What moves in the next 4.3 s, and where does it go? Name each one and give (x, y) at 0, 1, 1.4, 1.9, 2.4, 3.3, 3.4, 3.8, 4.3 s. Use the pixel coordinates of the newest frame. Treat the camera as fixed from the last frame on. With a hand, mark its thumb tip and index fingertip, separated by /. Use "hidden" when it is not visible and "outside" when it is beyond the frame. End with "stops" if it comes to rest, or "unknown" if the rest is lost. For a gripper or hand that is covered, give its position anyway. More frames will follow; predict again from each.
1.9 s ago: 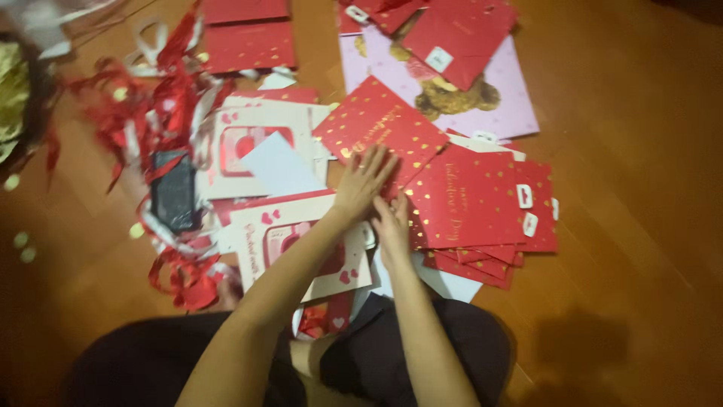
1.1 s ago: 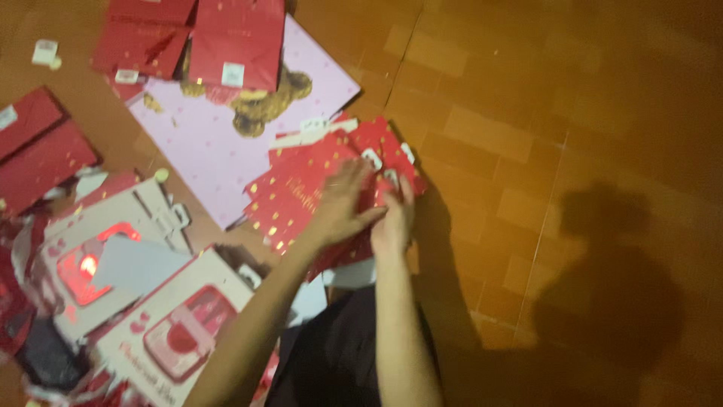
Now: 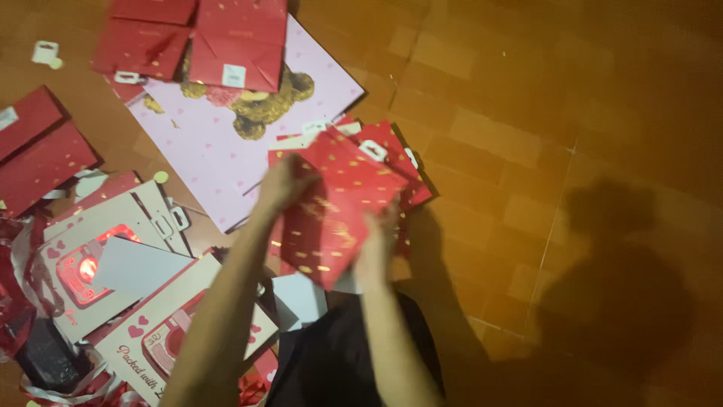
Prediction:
red Valentine gift bag with gold hearts: (337, 208) (316, 204) (330, 204) (334, 209) (340, 215) hidden hidden hidden outside
stack of red gift bags: (364, 187) (346, 195) (341, 187) (339, 195) (338, 202) (309, 247) (302, 254) (305, 262) (230, 395)
left hand: (318, 176)/(301, 164) (352, 176)/(330, 153) (297, 159)/(282, 170) (307, 198)/(287, 194) (310, 202)/(307, 213) (293, 294)/(222, 217) (295, 292)/(228, 222) (298, 274)/(270, 246) outside/(119, 389)
right hand: (366, 215)/(387, 192) (339, 240)/(336, 233) (352, 203)/(382, 183) (368, 182)/(395, 178) (371, 188)/(403, 182) (323, 322)/(368, 225) (292, 336)/(301, 251) (316, 294)/(305, 236) outside/(327, 352)

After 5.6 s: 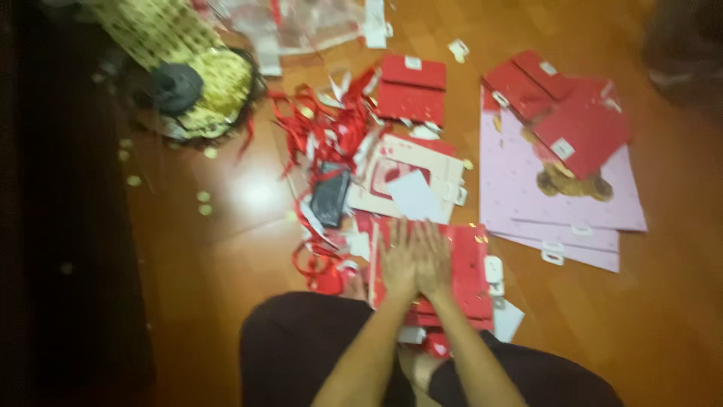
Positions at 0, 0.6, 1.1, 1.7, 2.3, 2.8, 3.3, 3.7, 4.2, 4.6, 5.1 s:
red Valentine gift bag with gold hearts: (429, 271) (426, 268) (492, 262) (492, 262) (492, 262) (492, 262) (492, 262) (492, 262) (492, 262) (487, 259) (470, 261)
stack of red gift bags: (433, 279) (475, 262) stops
bunch of red ribbons: (325, 130) (325, 130) (354, 131) (340, 132) (349, 140) (458, 219) (580, 286) (557, 298) (567, 291) stops
red ribbon handle: hidden hidden hidden hidden hidden hidden (476, 283) (476, 264) (476, 264) (466, 271) (468, 279)
left hand: (421, 249)/(416, 221) (394, 213)/(395, 201) (352, 139)/(341, 119) (339, 139)/(326, 128) (343, 147)/(343, 125) (468, 240)/(482, 219) (598, 266)/(597, 246) (541, 328)/(542, 300) (467, 298)/(476, 264) (463, 307)/(465, 273) (462, 298)/(453, 287)
right hand: (416, 245)/(421, 219) (402, 252)/(411, 223) (368, 168)/(366, 142) (340, 151)/(336, 118) (355, 146)/(348, 127) (502, 256)/(503, 231) (601, 275)/(608, 246) (540, 299)/(536, 271) (481, 278)/(489, 257) (470, 270)/(474, 269) (474, 275)/(478, 273)

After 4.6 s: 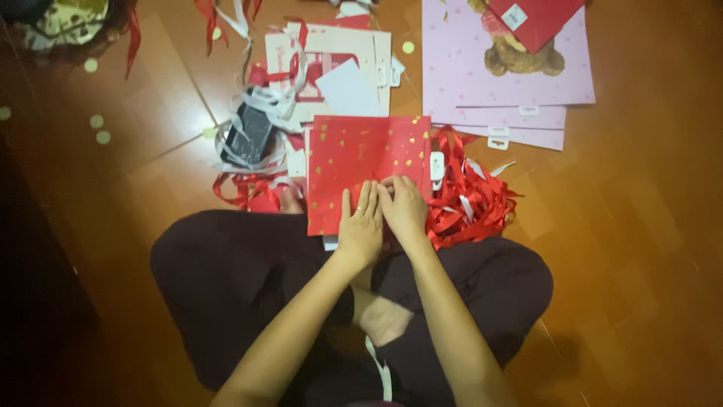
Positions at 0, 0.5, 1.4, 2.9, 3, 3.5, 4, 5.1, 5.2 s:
red Valentine gift bag with gold hearts: (368, 173) (357, 177) (358, 164) (360, 164) (359, 165) (357, 167) (354, 170) (345, 164) (345, 162)
red ribbon handle: (382, 184) (387, 191) hidden (398, 188) (397, 188) (397, 187) (384, 176) (378, 187) (377, 184)
red ribbon handle: (296, 62) (296, 62) (296, 62) (296, 62) (296, 62) (296, 62) (296, 62) (268, 74) (263, 57)
left hand: (377, 220)/(378, 187) (378, 212)/(371, 201) (420, 199)/(408, 150) (391, 185)/(389, 184) (391, 185)/(389, 183) (391, 191)/(389, 189) (382, 175)/(383, 178) (257, 95)/(236, 82) (245, 79)/(231, 70)
right hand: (380, 183)/(385, 182) (388, 187)/(392, 185) (434, 167)/(421, 167) (403, 191)/(404, 187) (402, 191)/(405, 188) (402, 182)/(409, 172) (390, 184)/(389, 167) (379, 186)/(381, 182) (378, 187)/(380, 183)

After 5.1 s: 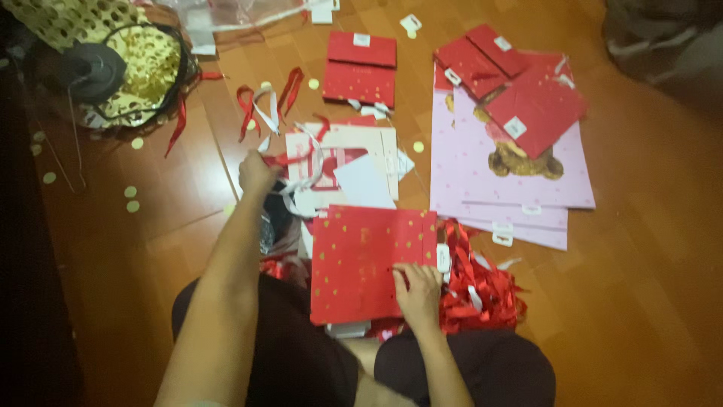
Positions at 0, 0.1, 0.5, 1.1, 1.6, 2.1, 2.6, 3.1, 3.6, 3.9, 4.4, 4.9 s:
red Valentine gift bag with gold hearts: (371, 266) (371, 262) (368, 267) (355, 255) (358, 260) (357, 265) (357, 261) (356, 265) (347, 256) (352, 254) (349, 257) (351, 260)
pink heart-shaped tag: hidden hidden hidden (390, 247) (398, 258) hidden hidden hidden (394, 298) (394, 298) (394, 298) hidden
red ribbon handle: (394, 269) (393, 266) (392, 273) (404, 256) (405, 257) (403, 265) (399, 262) (399, 261) (382, 262) (385, 262) (378, 273) (396, 260)
red ribbon handle: (296, 154) (294, 140) (302, 156) (322, 192) stops
left hand: (284, 171)/(266, 159) (275, 158)/(263, 150) (314, 166)/(312, 162) (386, 255)/(386, 237) (393, 256)/(394, 246) (403, 267)/(400, 263) (400, 263)/(394, 259) (395, 252)/(396, 252) (362, 220)/(366, 208) (366, 224)/(369, 214) (383, 233)/(386, 228) (394, 252)/(394, 248)
right hand: (396, 272)/(398, 267) (395, 273)/(397, 268) (391, 278)/(391, 271) (409, 256)/(402, 253) (408, 264)/(405, 253) (405, 271)/(410, 249) (401, 267)/(403, 252) (399, 269)/(402, 264) (415, 260)/(413, 246) (401, 252)/(414, 241) (389, 264)/(413, 243) (403, 262)/(413, 240)

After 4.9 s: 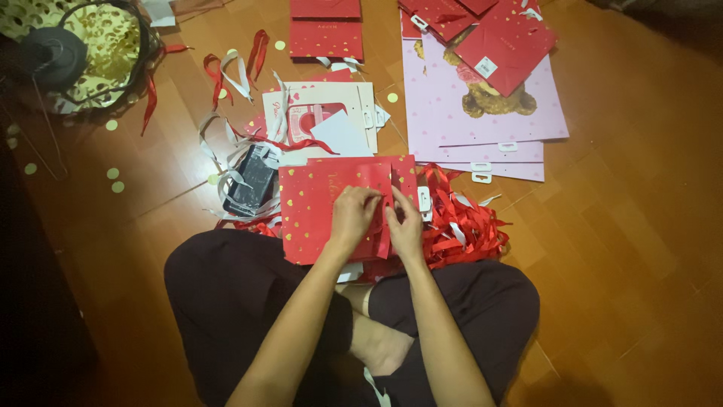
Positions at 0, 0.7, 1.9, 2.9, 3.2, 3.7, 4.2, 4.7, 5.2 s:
red Valentine gift bag with gold hearts: (337, 211) (336, 213) (332, 214) (342, 188) (353, 187) (358, 197) (366, 186) (371, 189) (381, 188)
red ribbon handle: (378, 206) (381, 211) hidden hidden (390, 215) hidden hidden hidden hidden
left hand: (376, 198)/(375, 194) (382, 200)/(376, 200) (375, 204)/(373, 186) (386, 188)/(380, 156) (412, 274)/(413, 241) (406, 341)/(421, 309) (406, 247)/(390, 202) (408, 244)/(396, 215) (404, 238)/(408, 213)
right hand: (386, 209)/(393, 187) (390, 208)/(387, 196) (385, 238)/(382, 201) (382, 223)/(423, 177) (409, 200)/(425, 165) (420, 223)/(399, 220) (418, 204)/(406, 201) (273, 167)/(268, 162) (270, 169)/(264, 158)

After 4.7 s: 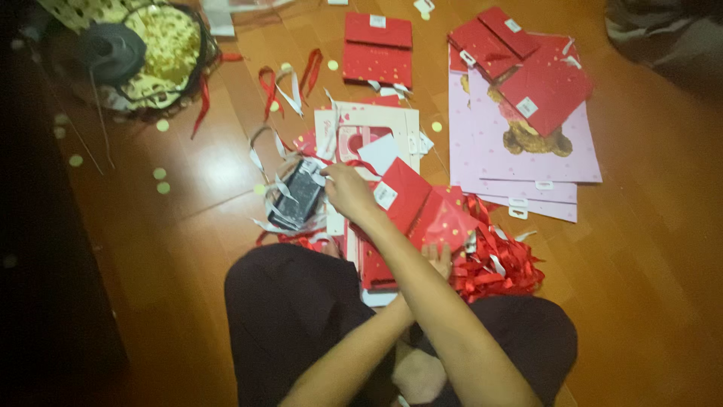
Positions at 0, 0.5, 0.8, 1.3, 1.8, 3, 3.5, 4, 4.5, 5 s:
red ribbon handle: (356, 165) (351, 153) (353, 154) (376, 169) (438, 257) (452, 249) (450, 253) (448, 249) (452, 239) (429, 210)
left hand: (450, 272)/(441, 241) (447, 265)/(454, 241) (454, 248)/(453, 249) (452, 258)/(449, 251) (445, 257)/(434, 214) (429, 234)/(430, 237) (432, 232)/(435, 234) (434, 242)/(435, 239) (438, 234)/(437, 230) (395, 179)/(401, 176)
right hand: (330, 181)/(325, 175) (327, 182)/(321, 170) (318, 174)/(317, 158) (400, 167)/(387, 172) (468, 240)/(470, 232) (453, 243)/(455, 238) (445, 247)/(449, 243) (451, 241)/(452, 237) (447, 247)/(449, 231) (443, 250)/(444, 238)

